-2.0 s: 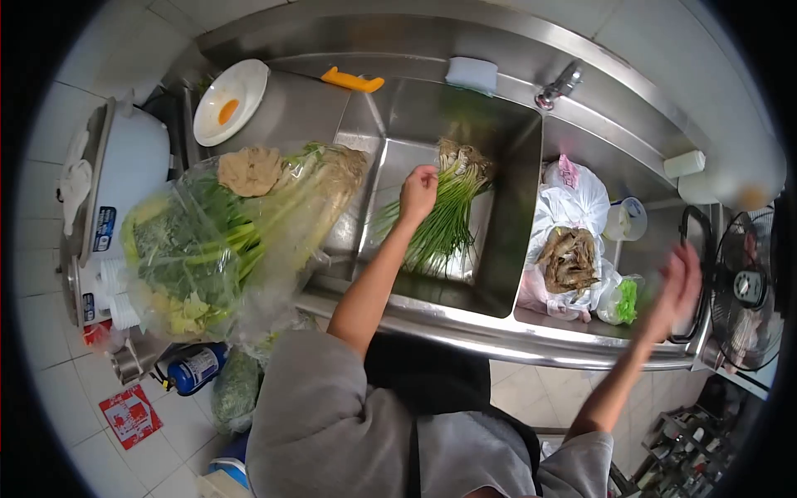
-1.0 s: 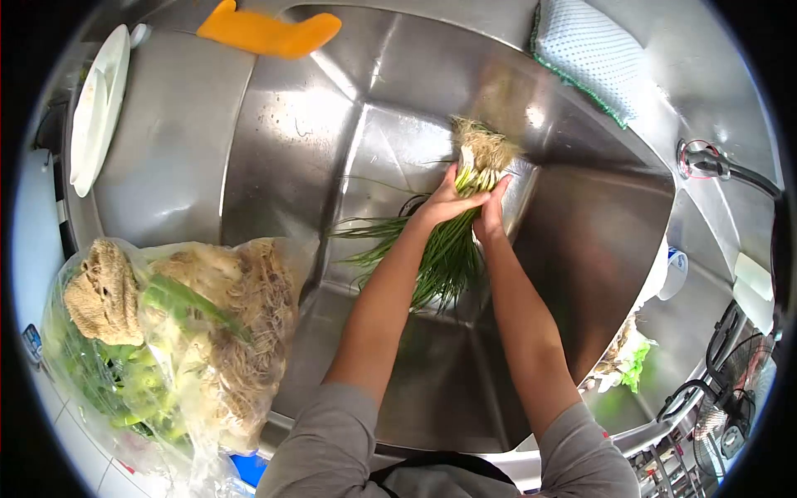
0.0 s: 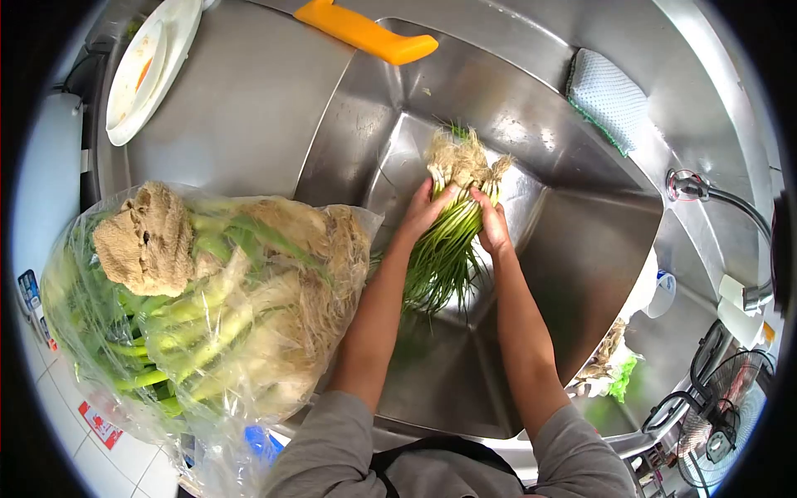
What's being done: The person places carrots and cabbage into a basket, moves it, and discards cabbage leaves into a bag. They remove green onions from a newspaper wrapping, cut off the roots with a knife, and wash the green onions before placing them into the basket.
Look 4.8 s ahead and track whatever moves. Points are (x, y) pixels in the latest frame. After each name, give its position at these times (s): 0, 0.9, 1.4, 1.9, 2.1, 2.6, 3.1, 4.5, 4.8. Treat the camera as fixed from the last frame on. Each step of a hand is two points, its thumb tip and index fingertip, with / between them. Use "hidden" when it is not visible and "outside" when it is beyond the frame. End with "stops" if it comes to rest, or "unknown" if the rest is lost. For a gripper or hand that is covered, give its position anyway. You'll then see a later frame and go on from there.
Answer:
bunch of green onions: (453, 218) (462, 216) (463, 216) (461, 236) (459, 221) (435, 238) (444, 243) (377, 241) (406, 232)
large clear bag of leafy vegetables: (205, 311) (205, 311) (205, 311) (205, 311) (190, 303) (179, 270) stops
left hand: (453, 186)/(447, 180) (463, 180)/(461, 189) (485, 222)/(450, 171) (481, 220)/(480, 188) (454, 243)/(453, 213) (448, 230)/(450, 209) (441, 215)/(457, 207) (382, 206)/(398, 193) (425, 224)/(427, 197)
right hand: (475, 190)/(468, 192) (465, 193)/(473, 180) (479, 182)/(475, 173) (432, 266)/(466, 186) (350, 306)/(304, 231) (523, 172)/(549, 148) (483, 223)/(515, 208) (470, 212)/(467, 204) (500, 224)/(506, 225)

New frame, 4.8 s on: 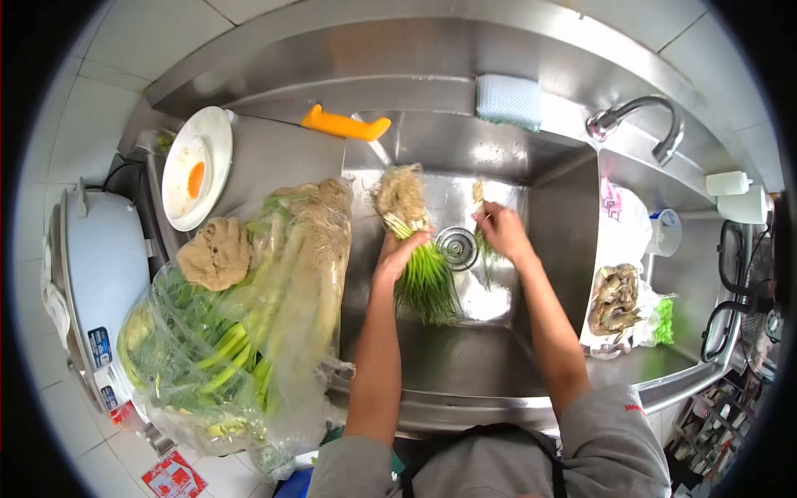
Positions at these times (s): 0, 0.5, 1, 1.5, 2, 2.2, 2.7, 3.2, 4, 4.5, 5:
bunch of green onions: (417, 249) (463, 243) (470, 251) (448, 249) (444, 257) (444, 260) (451, 245) (457, 245) (471, 257) (451, 258) (426, 301)
left hand: (426, 236)/(423, 220) (486, 250)/(459, 204) (464, 230)/(473, 211) (456, 259)/(457, 228) (439, 258)/(455, 230) (439, 262)/(455, 236) (466, 262)/(467, 215) (469, 228)/(469, 202) (498, 276)/(454, 195) (449, 226)/(445, 216) (449, 283)/(444, 258)
right hand: (475, 218)/(483, 218) (458, 233)/(478, 208) (489, 242)/(481, 201) (473, 240)/(469, 199) (448, 240)/(438, 203) (443, 246)/(439, 213) (447, 212)/(449, 201) (446, 242)/(479, 185) (480, 234)/(481, 213) (400, 232)/(439, 190) (330, 134)/(318, 102)

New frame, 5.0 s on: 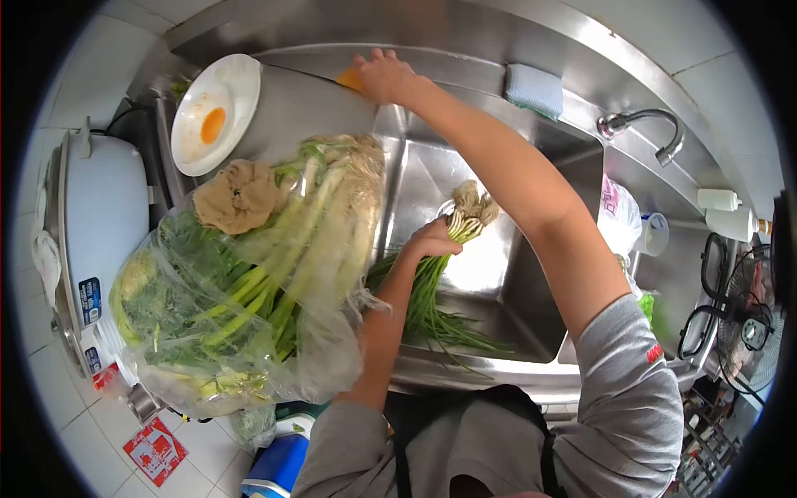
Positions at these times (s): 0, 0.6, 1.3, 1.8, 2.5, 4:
bunch of green onions: (432, 264) (413, 306) (429, 273) (448, 186) (424, 296) (421, 301)
knife with orange handle: (356, 82) (547, 243) (543, 252) (559, 247) (525, 298) (500, 311)
left hand: (457, 249)/(452, 225) (453, 318)/(442, 305) (455, 258)/(450, 253) (470, 193)/(462, 165) (466, 320)/(457, 308) (469, 319)/(460, 308)
right hand: (367, 92)/(359, 61) (564, 270)/(563, 232) (549, 265)/(552, 246) (563, 259)/(567, 247) (531, 306)/(529, 291) (502, 303)/(497, 303)

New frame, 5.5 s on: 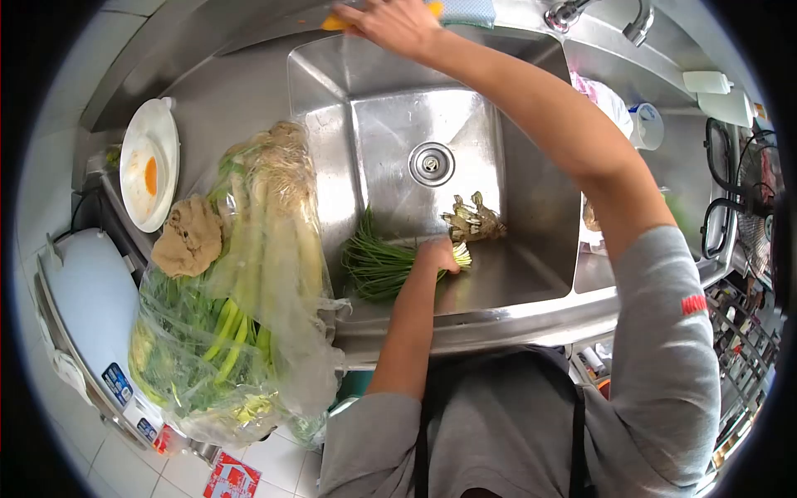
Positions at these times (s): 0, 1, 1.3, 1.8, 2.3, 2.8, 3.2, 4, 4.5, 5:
bunch of green onions: (398, 261) (391, 244) (396, 245) (422, 239) (455, 259) (467, 257) (432, 224) (669, 306) (723, 359) hidden
clump of cut onion roots: (474, 220) (475, 230) (483, 241) (667, 327) (694, 329) hidden hidden hidden hidden hidden
left hand: (455, 270)/(444, 255) (442, 236)/(438, 232) (444, 229)/(435, 223) (447, 205)/(441, 177) (477, 217)/(459, 188) (479, 211)/(460, 194) (430, 182)/(411, 170) (688, 283)/(695, 262) (733, 347)/(736, 337) unknown
right hand: (351, 24)/(345, 0) (458, 240)/(463, 226) (464, 231)/(468, 227) (636, 261)/(617, 241) (704, 335)/(701, 329) (734, 292)/(734, 286) (471, 193)/(468, 188) (667, 272)/(668, 262) (709, 324)/(712, 327) (745, 273)/(745, 265)

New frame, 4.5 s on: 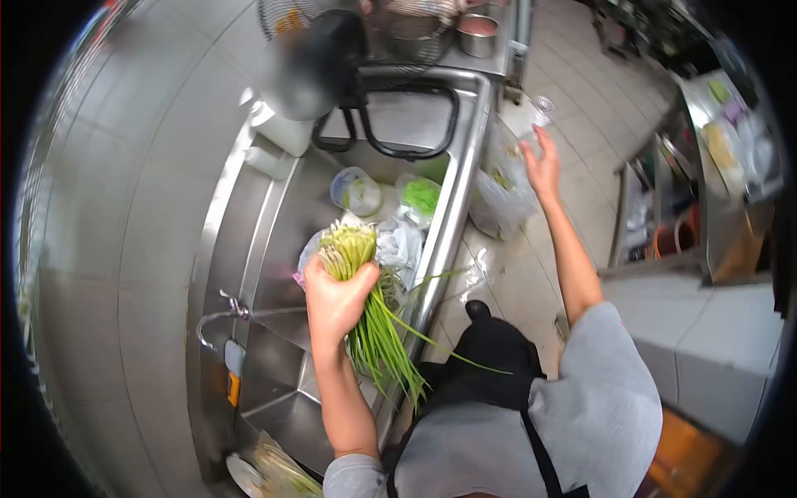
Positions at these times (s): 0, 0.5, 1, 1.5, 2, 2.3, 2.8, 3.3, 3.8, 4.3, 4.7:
bunch of green onions: (367, 305) (218, 444) (266, 423) (306, 360) (299, 378) (312, 381) (328, 377) (346, 375) hidden hidden hidden
single thin green onion stalk: hidden hidden hidden hidden hidden hidden hidden hidden (474, 281) (468, 292) (522, 267)
left hand: (369, 264)/(365, 249) (188, 429)/(181, 422) (248, 410)/(245, 406) (257, 347)/(276, 342) (263, 351)/(271, 340) (261, 365)/(279, 353) (298, 348)/(302, 345) (327, 366)/(325, 366) (362, 382)/(356, 383) (370, 376)/(360, 378) (350, 380)/(341, 374)
right hand: (528, 134)/(536, 124) (295, 255)/(293, 248) (225, 299)/(224, 297) (259, 351)/(275, 339) (267, 343)/(271, 347) (277, 352)/(283, 353) (297, 364)/(304, 357) (359, 315)/(357, 310) (505, 276)/(505, 276) (462, 297)/(462, 296) (520, 270)/(522, 269)

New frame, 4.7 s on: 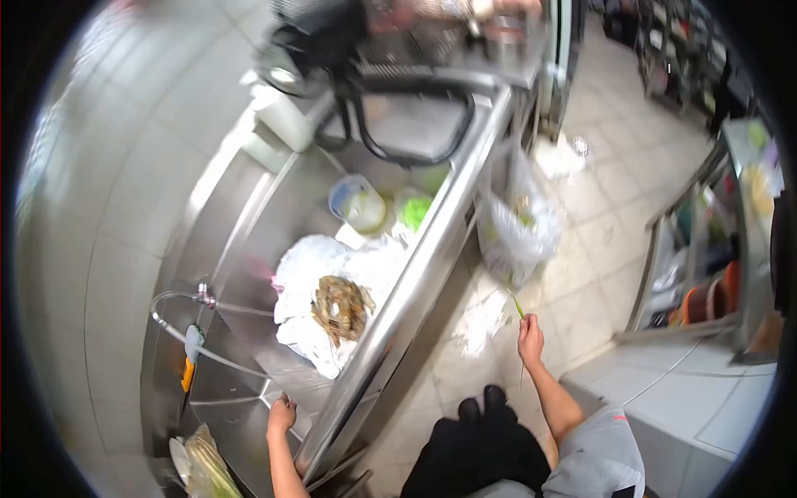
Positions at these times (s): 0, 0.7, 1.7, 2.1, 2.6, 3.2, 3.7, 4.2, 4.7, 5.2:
bunch of green onions: hidden (240, 429) (301, 412) (287, 416) stops
single thin green onion stalk: (522, 317) (197, 402) hidden hidden hidden hidden hidden hidden hidden hidden
left hand: (293, 403)/(287, 394) (200, 407)/(204, 398) (238, 463)/(236, 454) outside outside outside outside outside unknown
right hand: (521, 321)/(524, 320) (218, 403)/(221, 403) (283, 411)/(286, 403) outside outside outside outside outside outside/(191, 490) (199, 405)/(206, 401)

